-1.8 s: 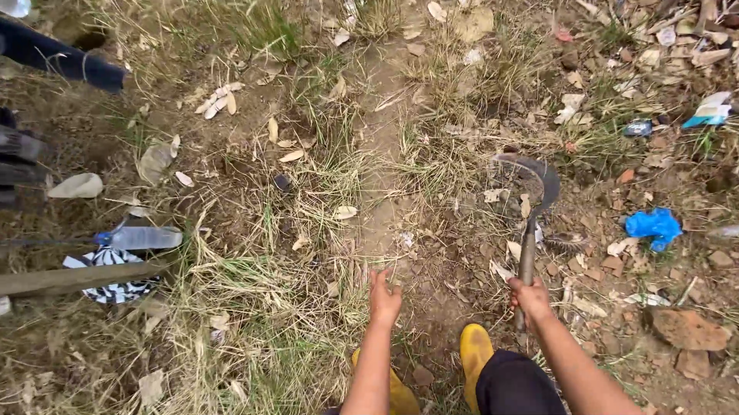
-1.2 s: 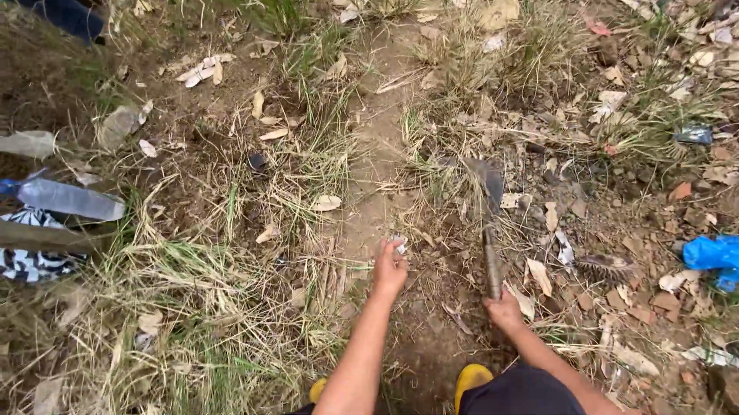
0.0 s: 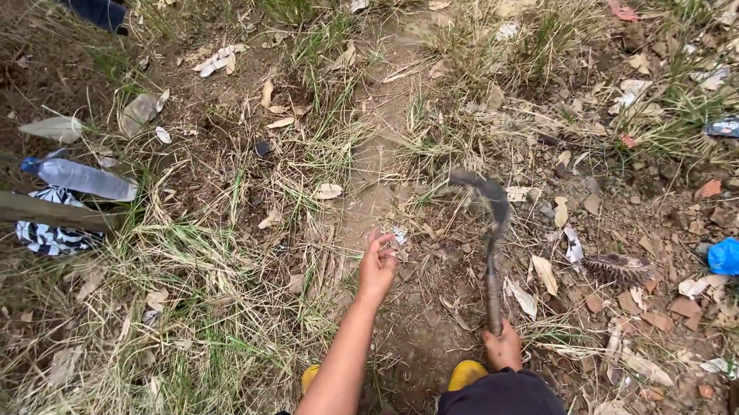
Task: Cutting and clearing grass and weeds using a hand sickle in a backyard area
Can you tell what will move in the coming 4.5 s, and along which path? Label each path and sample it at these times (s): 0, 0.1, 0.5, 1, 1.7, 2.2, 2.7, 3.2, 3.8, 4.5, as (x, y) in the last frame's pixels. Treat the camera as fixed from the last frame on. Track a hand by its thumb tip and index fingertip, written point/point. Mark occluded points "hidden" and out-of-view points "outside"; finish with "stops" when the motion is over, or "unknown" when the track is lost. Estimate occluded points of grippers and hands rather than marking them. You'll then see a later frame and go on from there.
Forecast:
hand sickle with wooden handle: (491, 254) (515, 242) (507, 219) (524, 214) (494, 221) (500, 241) (486, 199) (478, 210) (507, 219) (454, 233)
left hand: (392, 263)/(394, 237) (393, 264)/(393, 238) (391, 258)/(391, 235) (387, 260)/(387, 236) (379, 261)/(380, 237) (387, 254)/(387, 230) (419, 234)/(422, 209) (406, 233)/(406, 209) (403, 239)/(405, 213) (398, 243)/(399, 219)
right hand: (479, 333)/(487, 326) (492, 314)/(499, 313) (497, 297)/(504, 287) (521, 284)/(521, 284) (473, 296)/(476, 289) (479, 323)/(483, 321) (469, 265)/(476, 256) (465, 280)/(471, 274) (487, 291)/(493, 282) (456, 305)/(460, 294)

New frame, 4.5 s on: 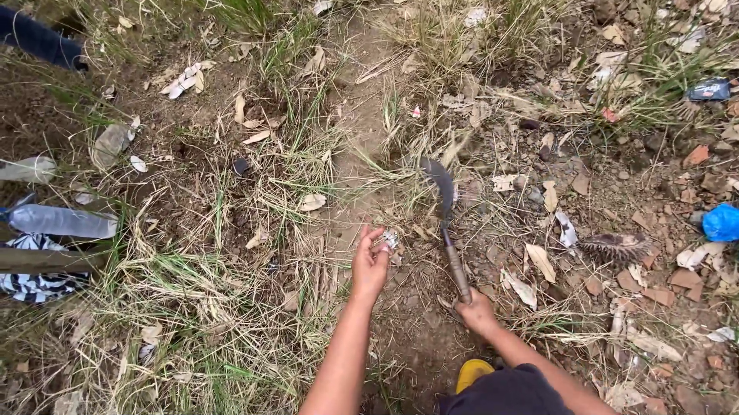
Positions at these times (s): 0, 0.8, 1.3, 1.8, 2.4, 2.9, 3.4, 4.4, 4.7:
hand sickle with wooden handle: (446, 233) (493, 254) (501, 227) (530, 215) (502, 217) (506, 217) (496, 217) (498, 214) (569, 192)
small bunch of dry grass: hidden hidden hidden (455, 149) (441, 150) (435, 156) (431, 162) (430, 159) (428, 167)
left hand: (386, 255)/(384, 230) (387, 260)/(383, 235) (397, 252)/(387, 218) (462, 220)/(460, 169) (418, 189)/(435, 142) (408, 176)/(422, 174) (416, 176)/(421, 180) (411, 180)/(419, 181) (419, 181)/(419, 181)
right hand: (456, 307)/(459, 295) (492, 343)/(498, 336) (482, 311)/(485, 306) (521, 301)/(527, 295) (499, 297)/(502, 290) (501, 297)/(502, 286) (489, 294)/(492, 289) (502, 290)/(503, 287) (516, 274)/(520, 275)

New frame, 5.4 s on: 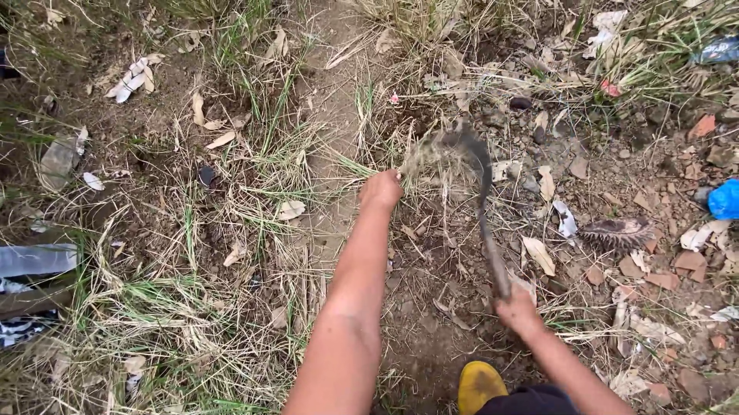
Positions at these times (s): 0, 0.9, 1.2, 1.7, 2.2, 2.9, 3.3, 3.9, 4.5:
hand sickle with wooden handle: (482, 216) (515, 158) (480, 233) (461, 270) (454, 273) (516, 245) (534, 261) (468, 293) (479, 278)
small bunch of dry grass: (406, 169) (337, 205) (316, 233) (330, 229) (347, 232) (341, 238) (334, 247) stops
left hand: (397, 187)/(400, 183) (334, 213)/(342, 218) (315, 240)/(318, 239) (336, 256)/(335, 241) (339, 245)/(342, 235) (336, 250)/(339, 247) (328, 266)/(332, 255) (337, 265)/(345, 265) (342, 272)/(349, 274)
right hand: (493, 302)/(493, 294) (480, 261)/(485, 256) (478, 325)/(480, 310) (490, 361)/(485, 349) (489, 361)/(489, 351) (507, 351)/(513, 348) (520, 359)/(525, 357) (511, 349)/(516, 345) (506, 357)/(517, 344)

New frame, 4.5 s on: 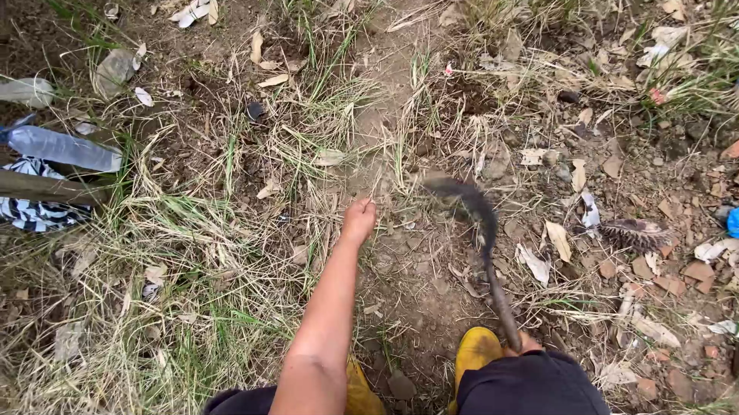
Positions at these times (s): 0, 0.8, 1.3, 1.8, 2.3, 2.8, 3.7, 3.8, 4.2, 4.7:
hand sickle with wooden handle: (487, 259) (488, 281) (718, 209) (640, 188) (692, 170) (701, 190) (694, 178) outside (666, 179) (677, 184)
small bunch of dry grass: (374, 190) (344, 177) hidden hidden hidden hidden hidden hidden hidden hidden
left hand: (373, 212)/(377, 217) (352, 196)/(353, 202) (452, 205)/(431, 172) (479, 205)/(468, 169) (472, 205)/(466, 172) (462, 208)/(456, 177) (451, 216)/(445, 185) (451, 216)/(443, 187) (463, 219)/(456, 190) (464, 222)/(456, 190)
right hand: (500, 335)/(512, 327) (518, 326)/(522, 318) (602, 257)/(612, 263) (568, 241)/(575, 240) (622, 236)/(636, 233) (613, 260)/(623, 257) (613, 243)/(628, 237) (630, 242)/(646, 241) (594, 228)/(598, 222) (592, 249)/(593, 244)

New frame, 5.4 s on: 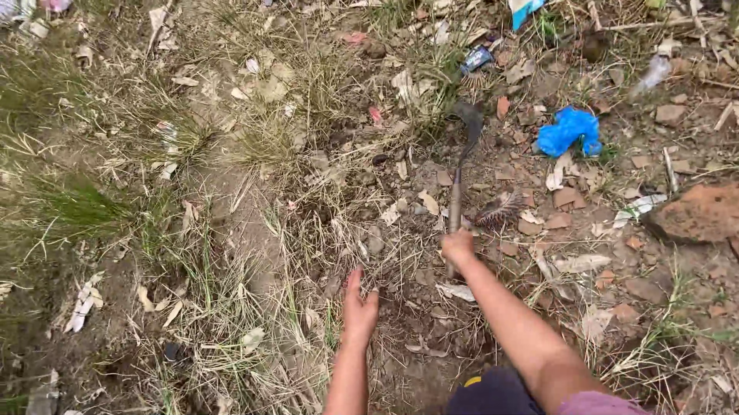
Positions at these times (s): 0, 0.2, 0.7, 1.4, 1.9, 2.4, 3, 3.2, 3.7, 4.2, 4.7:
hand sickle with wooden handle: (458, 171) (482, 183) (471, 169) (464, 172) (536, 161) (453, 266) (436, 303) (413, 317) (396, 266) (433, 194) (465, 231)
clump of long green grass: (436, 98) (436, 98) (436, 98) (436, 98) (436, 98) (400, 240) (385, 289) (362, 311) (356, 318) (368, 300) (368, 300)
left hand: (378, 290)/(359, 264) (386, 287)/(366, 259) (379, 301)/(361, 272) (372, 316)/(354, 289) (372, 319)/(353, 292) (367, 329)/(344, 298) (361, 343)/(336, 331) (355, 351)/(354, 347) (330, 371)/(340, 367) (327, 356)/(297, 340) (340, 328)/(315, 306)
right hand: (442, 244)/(452, 230) (473, 260)/(483, 241) (472, 245)/(476, 238) (456, 250)/(459, 246) (484, 231)/(490, 222) (490, 354)/(489, 343) (487, 367)/(480, 350) (467, 377)/(468, 362) (435, 338)/(435, 333) (432, 280)/(435, 276) (467, 307)/(468, 300)

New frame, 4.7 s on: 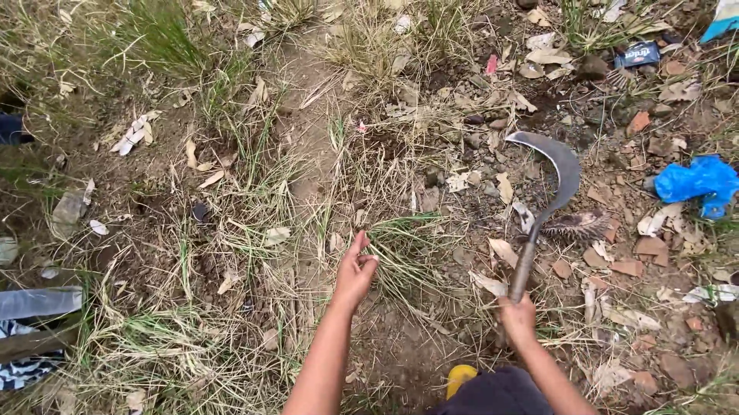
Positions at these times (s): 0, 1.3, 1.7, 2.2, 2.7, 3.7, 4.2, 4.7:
hand sickle with wooden handle: (536, 228) (502, 135) (495, 150) (469, 97) (463, 184) (470, 189) (413, 167) (397, 141)
left hand: (377, 261)/(360, 230) (331, 158)/(327, 134) (329, 142)/(334, 119) (366, 140)/(382, 91) (375, 127)/(381, 129) (316, 100)/(322, 95) (305, 106)/(282, 96) (322, 106)/(302, 84)
right hand: (499, 299)/(502, 294) (487, 228)/(491, 222) (510, 233)/(515, 227) (444, 176)/(459, 162) (419, 256)/(424, 252) (419, 260)/(426, 259) (376, 242)/(378, 244) (370, 213)/(376, 210)

